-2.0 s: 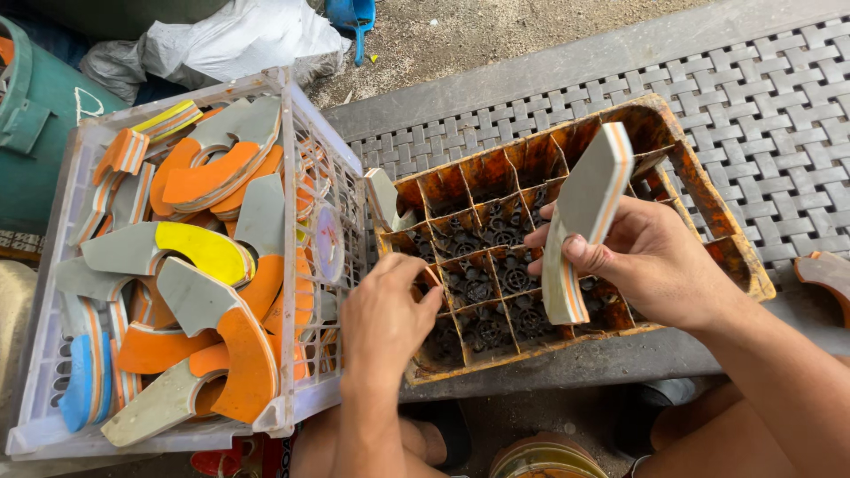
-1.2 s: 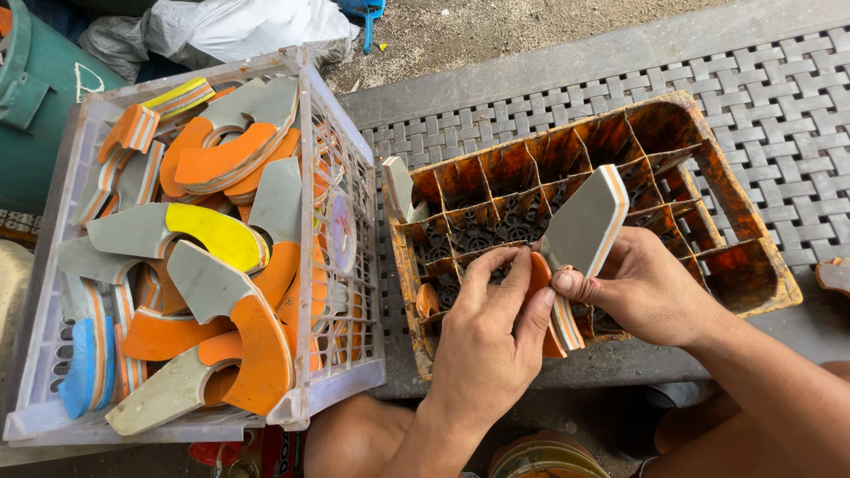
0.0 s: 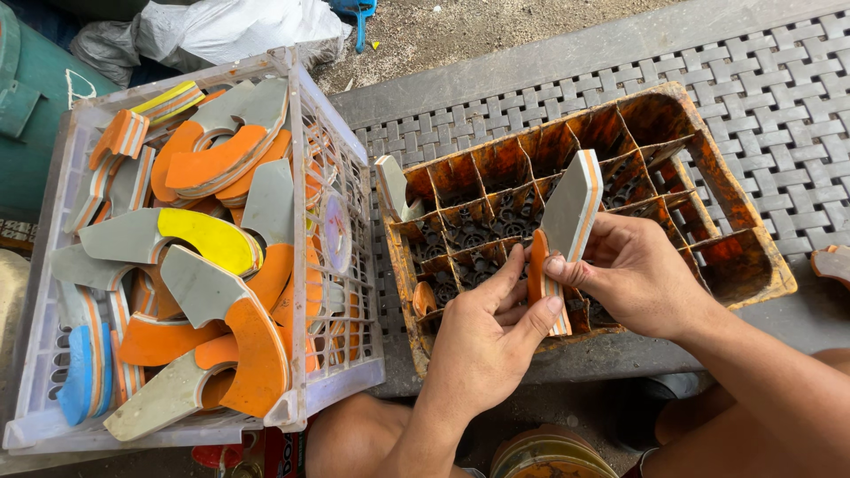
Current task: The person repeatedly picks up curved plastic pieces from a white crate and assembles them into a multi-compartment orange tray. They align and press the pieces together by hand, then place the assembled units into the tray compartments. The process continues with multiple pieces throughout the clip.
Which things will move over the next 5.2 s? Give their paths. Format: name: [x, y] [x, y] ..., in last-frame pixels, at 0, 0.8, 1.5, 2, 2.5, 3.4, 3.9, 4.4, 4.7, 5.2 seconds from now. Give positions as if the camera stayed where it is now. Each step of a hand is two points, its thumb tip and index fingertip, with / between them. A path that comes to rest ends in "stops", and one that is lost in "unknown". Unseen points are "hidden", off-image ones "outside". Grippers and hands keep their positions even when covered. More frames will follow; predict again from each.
grey layered knife-shaped piece: [566, 236] [558, 227] [635, 271] [617, 244] [554, 225] [543, 212] [550, 204] [628, 250] [613, 243] [616, 240]
curved orange handle piece: [537, 266] [540, 257] [572, 312] [572, 314] [538, 287] [531, 270] [557, 278] [574, 299] [558, 271] [558, 275]
left hand: [556, 299]/[520, 247] [575, 318]/[523, 277] [572, 344]/[572, 304] [594, 346]/[606, 311] [563, 293]/[540, 284] [557, 279]/[527, 274] [570, 303]/[533, 251] [558, 323]/[549, 309] [567, 312]/[543, 298] [570, 316]/[540, 286]
right hand: [552, 265]/[538, 242] [550, 256]/[551, 227] [612, 315]/[571, 267] [580, 292]/[530, 262] [553, 285]/[524, 272] [549, 275]/[532, 250] [567, 258]/[563, 244] [607, 276]/[567, 241] [566, 286]/[547, 239] [568, 271]/[554, 243]

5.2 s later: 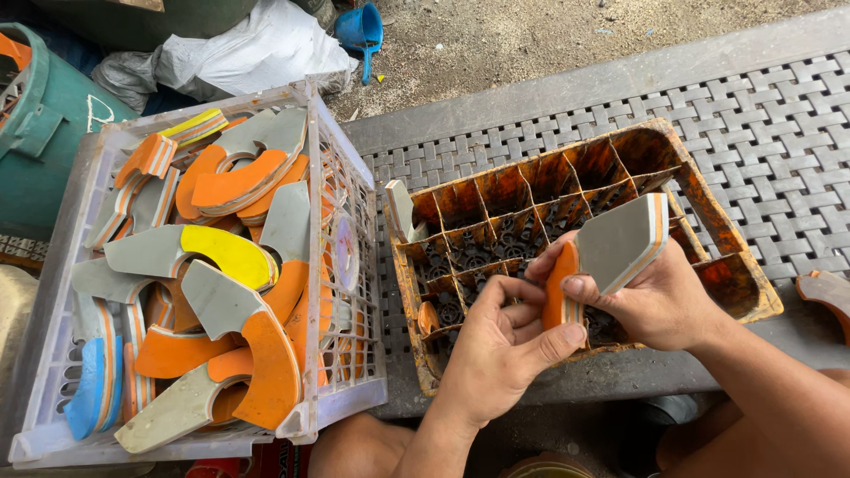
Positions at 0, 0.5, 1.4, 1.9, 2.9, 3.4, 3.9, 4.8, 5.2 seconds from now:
grey layered knife-shaped piece: [611, 256] [622, 251] [641, 250] [580, 308] [575, 263] [541, 243] [538, 251] [143, 219] [143, 219]
curved orange handle piece: [558, 289] [569, 303] [584, 315] [545, 336] [545, 328] [565, 312] [561, 317] [132, 292] [132, 292]
left hand: [570, 329]/[541, 300] [553, 317]/[551, 296] [556, 312]/[594, 316] [500, 294]/[554, 297] [485, 314]/[572, 313] [594, 326]/[542, 297] [573, 340]/[536, 308] [211, 351]/[160, 344] [395, 304]/[391, 280]
right hand: [567, 285]/[553, 259] [580, 289]/[555, 257] [603, 295]/[554, 265] [523, 340]/[526, 322] [581, 305]/[521, 320] [566, 288]/[542, 272] [548, 300]/[537, 282] [561, 274]/[562, 261] [513, 294]/[506, 275]

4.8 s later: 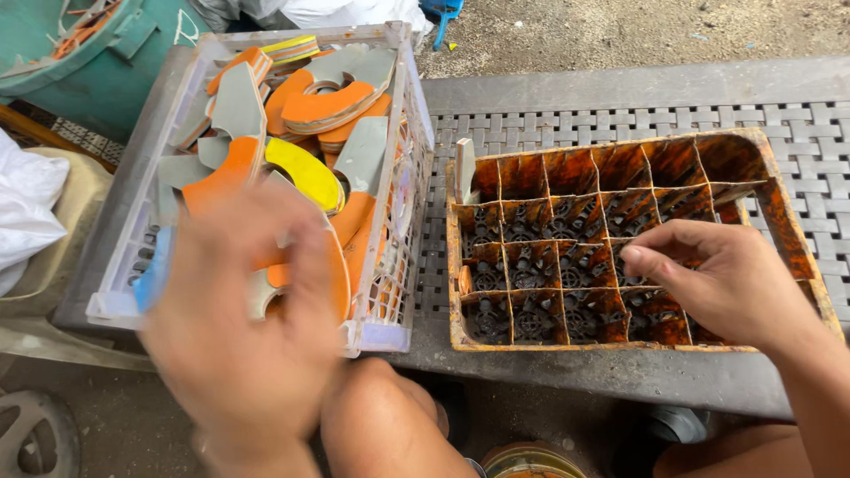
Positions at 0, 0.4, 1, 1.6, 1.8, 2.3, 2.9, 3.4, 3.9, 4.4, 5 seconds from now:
grey layered knife-shaped piece: [465, 171] [465, 171] [506, 111] [458, 172] [474, 172] [452, 183] [485, 220] [652, 259] [702, 257] [700, 276] [690, 280]
curved orange handle piece: [465, 280] hidden hidden hidden hidden hidden [537, 254] [552, 271] [582, 273] [608, 290] [608, 296]
left hand: [325, 237]/[290, 215] [467, 249]/[469, 226] [467, 247]/[453, 231] [464, 202]/[456, 176] [472, 209]/[464, 180] [458, 209]/[462, 183] [487, 235]/[501, 225] [587, 278]/[578, 248] [607, 281]/[584, 244] [632, 299]/[609, 269] [650, 300]/[619, 279]
right hand: [630, 258]/[630, 248] [574, 270]/[569, 251] [511, 82]/[530, 83] [489, 240]/[485, 228] [490, 274]/[496, 267] [503, 268]/[485, 258] [549, 218]/[542, 220] [636, 279]/[591, 245] [659, 280]/[640, 235] [675, 300]/[635, 249] [628, 299]/[620, 262]

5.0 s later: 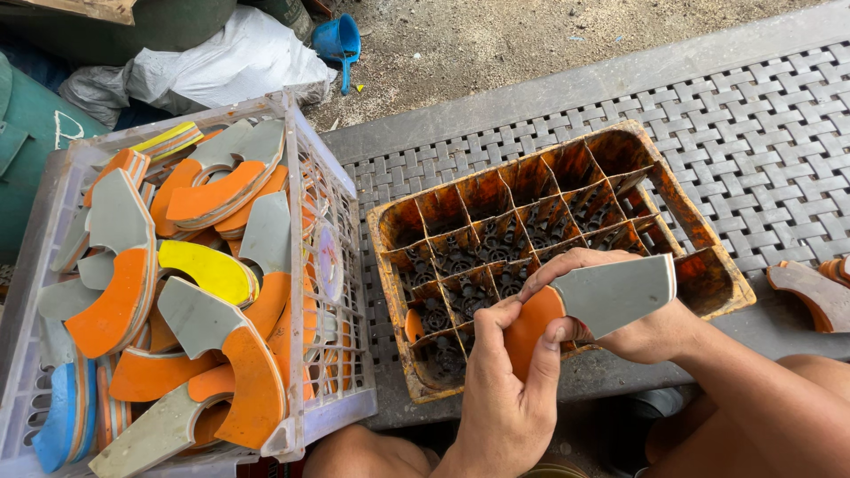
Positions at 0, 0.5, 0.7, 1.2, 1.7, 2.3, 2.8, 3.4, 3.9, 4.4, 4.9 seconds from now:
grey layered knife-shaped piece: [598, 297] [563, 274] [562, 273] [555, 259] [542, 242] [589, 278] [593, 284] [549, 262] [537, 253] [531, 254] [568, 269]
curved orange handle piece: [530, 328] [540, 313] [538, 311] [541, 313] [519, 301] [543, 311] [536, 316] [568, 324] [551, 293] [543, 291] [551, 336]
left hand: [561, 330]/[534, 311] [549, 327]/[550, 308] [547, 328]/[549, 308] [546, 323]/[537, 331] [535, 328]/[522, 313] [566, 344]/[569, 306] [564, 339]/[558, 304] [582, 378]/[579, 320] [567, 341]/[559, 296] [561, 344]/[552, 301] [550, 330]/[558, 333]
right hand: [546, 330]/[535, 290] [539, 305]/[538, 278] [541, 308]/[539, 279] [535, 284]/[557, 279] [560, 274]/[544, 254] [583, 302]/[541, 258] [550, 314]/[533, 279] [574, 320]/[524, 293] [537, 312]/[514, 294] [539, 305]/[511, 295] [536, 318]/[521, 306]

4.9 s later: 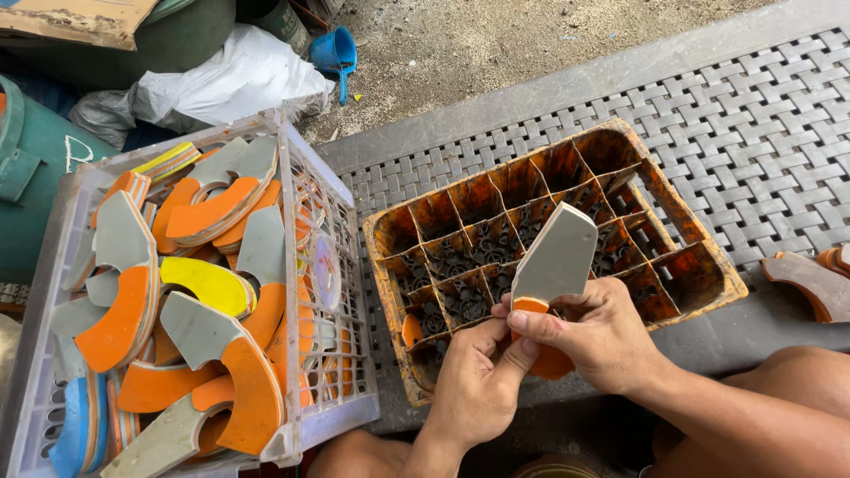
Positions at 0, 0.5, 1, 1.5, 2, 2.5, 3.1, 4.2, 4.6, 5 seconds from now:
grey layered knife-shaped piece: [552, 272] [555, 278] [530, 291] [531, 290] [550, 262] [579, 282] [581, 336] [381, 294] [402, 293] [362, 286]
curved orange handle piece: [538, 339] [527, 339] [538, 353] [539, 356] [534, 323] [527, 331] [570, 380] [409, 358] [425, 357] hidden
left hand: [536, 332]/[546, 335] [528, 333]/[553, 335] [525, 321]/[556, 365] [532, 329]/[556, 353] [523, 319]/[549, 327] [475, 296]/[551, 319] [547, 329]/[596, 399] [381, 326]/[409, 302] [401, 324]/[428, 308] [358, 320]/[398, 296]
right hand: [522, 321]/[510, 309] [527, 311]/[518, 301] [523, 294]/[515, 297] [523, 302]/[511, 292] [541, 286]/[528, 250] [538, 319]/[525, 278] [582, 245]/[573, 334] [447, 294]/[450, 310] [440, 319]/[447, 322] [420, 323]/[425, 315]

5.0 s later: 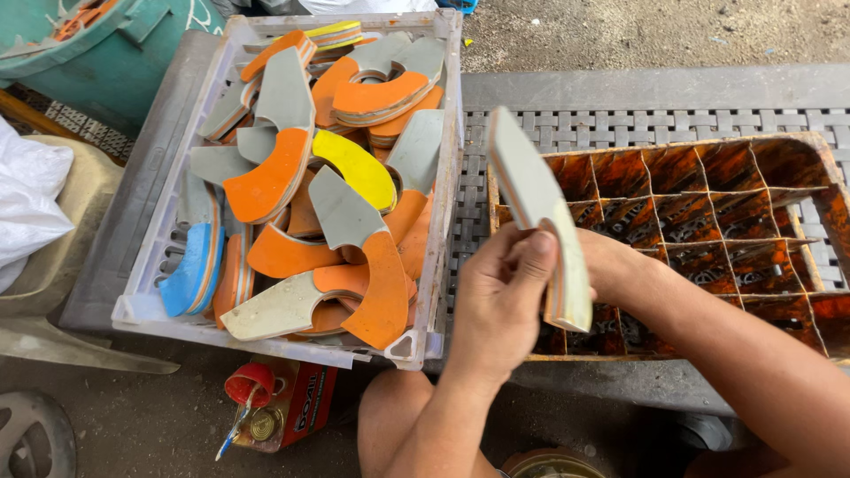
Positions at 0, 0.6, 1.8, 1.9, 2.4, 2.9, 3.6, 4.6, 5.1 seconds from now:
grey layered knife-shaped piece: [542, 212] [532, 212] [643, 247] [622, 256] [625, 327] [664, 341] [615, 315] [590, 280] [623, 248]
curved orange handle piece: hidden hidden [640, 312] [613, 311] [599, 305] [612, 311] [587, 297] [565, 287] [603, 301]
curved orange handle piece: hidden [650, 238] [706, 313] [709, 317] [670, 345] [692, 397] [704, 332] [764, 325] [696, 312]
left hand: [542, 243]/[565, 235] [532, 236]/[560, 241] [641, 285]/[650, 264] [621, 292]/[625, 268] [662, 297]/[650, 283] [654, 309]/[642, 296] [648, 296]/[644, 283] [615, 295]/[603, 300] [617, 287]/[621, 253]
right hand: [521, 279]/[522, 274] [653, 202]/[625, 188] [730, 278]/[683, 260] [730, 282]/[680, 265] [666, 308]/[637, 296] [654, 310]/[628, 308] [711, 290]/[670, 274] [774, 275]/[719, 256] [711, 276]/[682, 255]

